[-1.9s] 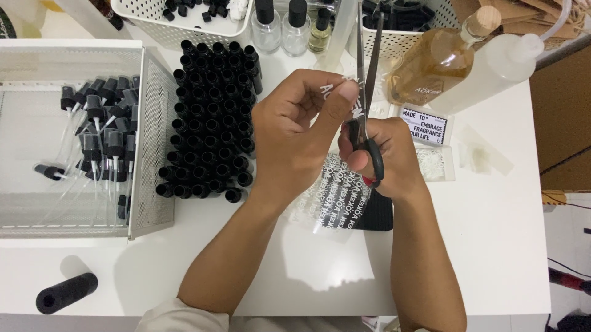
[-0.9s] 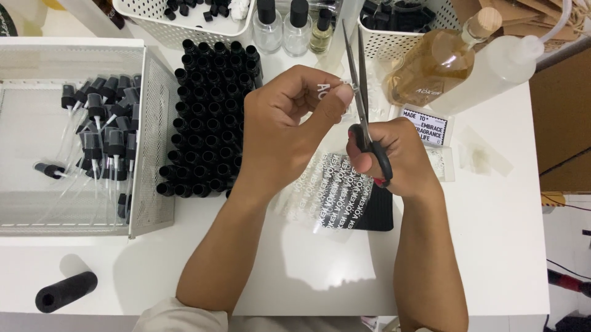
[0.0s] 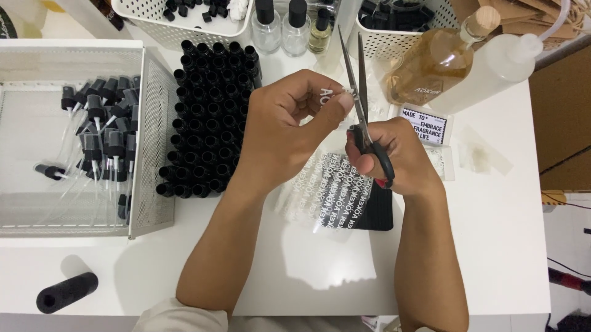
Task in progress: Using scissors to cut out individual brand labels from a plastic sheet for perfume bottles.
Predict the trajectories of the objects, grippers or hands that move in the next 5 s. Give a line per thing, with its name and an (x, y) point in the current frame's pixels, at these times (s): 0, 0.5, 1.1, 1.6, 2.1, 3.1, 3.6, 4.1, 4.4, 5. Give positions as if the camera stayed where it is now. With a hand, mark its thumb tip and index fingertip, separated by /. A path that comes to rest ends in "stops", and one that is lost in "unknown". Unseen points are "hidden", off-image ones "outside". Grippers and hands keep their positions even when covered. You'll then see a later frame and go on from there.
black and red handled scissors: (364, 127) (363, 124) (359, 123) (357, 123) (356, 122) (456, 126) (462, 114) (426, 97) (443, 97) (353, 126)
small clear AOKEN label piece: (339, 97) (339, 94) (336, 90) (335, 91) (334, 89) (346, 95) (336, 90) (365, 100) (382, 95) (329, 53)
left hand: (346, 98)/(343, 106) (348, 95)/(345, 101) (346, 92)/(340, 93) (347, 91)/(338, 100) (343, 92)/(335, 95) (357, 98)/(357, 99) (346, 92)/(350, 85) (372, 107)/(361, 104) (371, 110)/(367, 113) (324, 70)/(326, 78)
right hand: (364, 163)/(365, 168) (360, 158)/(364, 165) (361, 157)/(358, 167) (357, 158)/(356, 168) (357, 159)/(355, 168) (435, 144)/(439, 150) (440, 131)/(441, 130) (374, 113)/(381, 118) (394, 101)/(395, 108) (340, 160)/(346, 164)

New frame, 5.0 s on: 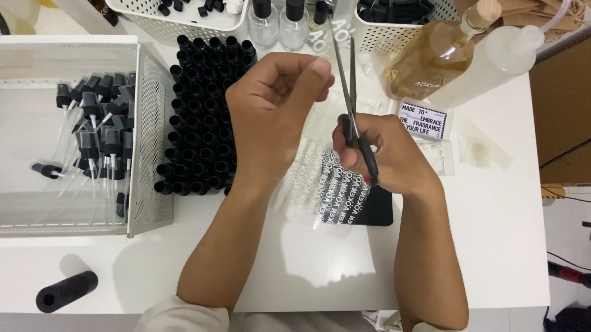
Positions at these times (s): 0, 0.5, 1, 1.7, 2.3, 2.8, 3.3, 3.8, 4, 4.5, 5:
small clear AOKEN label piece: (328, 44) (342, 63) (343, 63) (343, 64) (343, 65) (341, 65) (350, 73) (350, 73) (349, 71) (337, 80) (350, 93)
left hand: (323, 63)/(325, 71) (343, 78)/(342, 82) (340, 77)/(341, 84) (339, 80)/(341, 87) (340, 80)/(342, 86) (337, 78)/(339, 87) (348, 86)/(347, 94) (346, 87)/(345, 94) (347, 86)/(346, 93) (336, 73)/(335, 85) (349, 82)/(346, 92)
right hand: (340, 155)/(346, 159) (347, 152)/(350, 157) (346, 152)/(349, 157) (343, 155)/(347, 157) (343, 152)/(347, 157) (336, 150)/(349, 160) (345, 147)/(350, 155) (353, 153)/(353, 158) (351, 150)/(353, 157) (342, 150)/(350, 160) (351, 153)/(345, 150)

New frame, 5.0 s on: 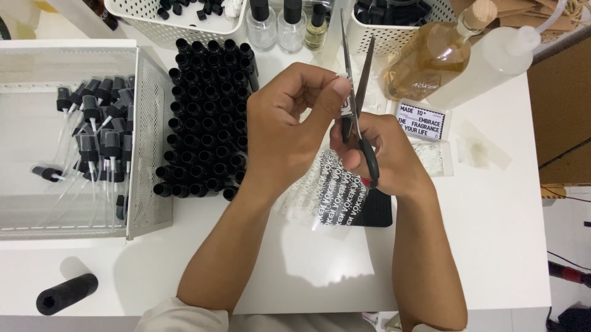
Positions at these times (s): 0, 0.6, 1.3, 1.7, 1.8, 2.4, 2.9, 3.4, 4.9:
left hand: (343, 83)/(341, 93) (344, 84)/(340, 94) (343, 84)/(341, 91) (343, 85)/(341, 93) (348, 89)/(344, 98) (350, 90)/(345, 101) (342, 91)/(338, 104) (338, 94)/(331, 108) (345, 97)/(336, 110)
right hand: (347, 154)/(341, 151) (348, 155)/(348, 157) (348, 148)/(353, 158) (348, 152)/(349, 158) (353, 155)/(351, 157) (354, 154)/(349, 158) (352, 157)/(355, 163) (348, 158)/(359, 169) (354, 157)/(359, 166)

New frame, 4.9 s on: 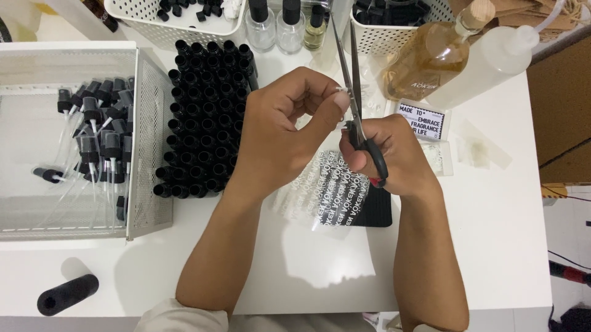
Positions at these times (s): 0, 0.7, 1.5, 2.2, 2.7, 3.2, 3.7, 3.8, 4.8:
black and red handled scissors: (358, 124) (360, 127) (365, 124) (437, 99) (452, 104) (448, 132) (448, 130) (459, 122) (422, 118)
small clear AOKEN label piece: (343, 97) (349, 104) (348, 102) (374, 97) (393, 108) hidden hidden hidden hidden
left hand: (343, 97)/(334, 110) (350, 100)/(338, 108) (346, 101)/(332, 111) (374, 105)/(357, 92) (385, 122)/(383, 113) (367, 117)/(361, 110) (338, 131)/(305, 97) (339, 138)/(304, 112) (273, 123)/(289, 105)
right hand: (352, 157)/(358, 166) (371, 168)/(361, 173) (369, 166)/(364, 168) (374, 106)/(384, 98) (397, 109)/(406, 110) (441, 154)/(445, 161) (442, 147)/(453, 159) (451, 137)/(441, 139) (410, 139)/(409, 138)

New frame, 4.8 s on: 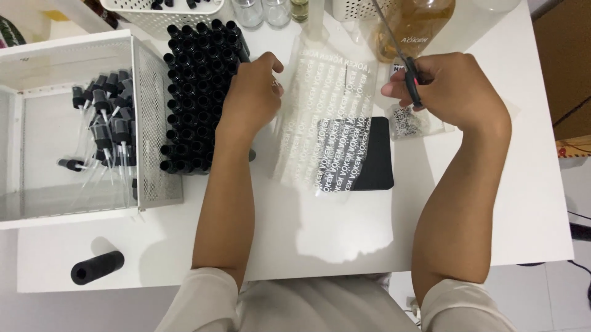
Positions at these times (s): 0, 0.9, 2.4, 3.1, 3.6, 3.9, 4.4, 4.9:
black and red handled scissors: (407, 66) (418, 36) (415, 26) (322, 71) (330, 74) (327, 69) stops
long clear AOKEN label strip: hidden (329, 18) (303, 52) (247, 19) (266, 35) (266, 36) (266, 38) (261, 36)
left hand: (263, 93)/(278, 75) (329, 45)/(314, 14) (337, 41)/(319, 46) (280, 8)/(283, 25) (300, 14)/(296, 48) (303, 15)/(302, 42) (302, 18)/(292, 49) (297, 14)/(292, 56)
right hand: (397, 91)/(396, 90) (364, 50)/(376, 48) (376, 30)/(366, 51) (313, 98)/(316, 111) (315, 103)/(318, 107) (318, 102)/(319, 104) (320, 100)/(320, 104) (313, 100)/(320, 105)

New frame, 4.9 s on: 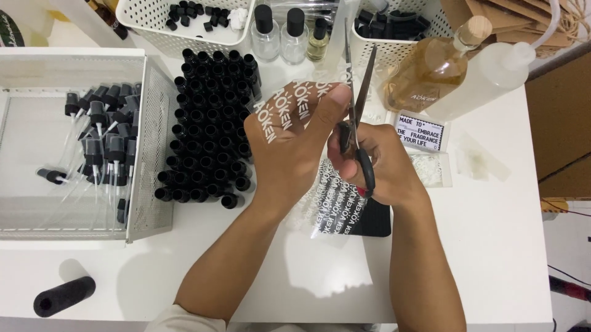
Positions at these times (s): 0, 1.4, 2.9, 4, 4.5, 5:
black and red handled scissors: (354, 129) (357, 131) (361, 133) stops
long clear AOKEN label strip: (301, 101) (304, 108) (308, 118) (313, 122) stops
left hand: (343, 88)/(329, 124) (344, 96)/(337, 120) (344, 97)/(340, 104) (351, 102)/(346, 113) stops
right hand: (342, 167)/(340, 161) (349, 172)/(347, 168) (361, 176)/(352, 168) (369, 178)/(354, 167) (367, 177)/(355, 166) (364, 176)/(355, 169)

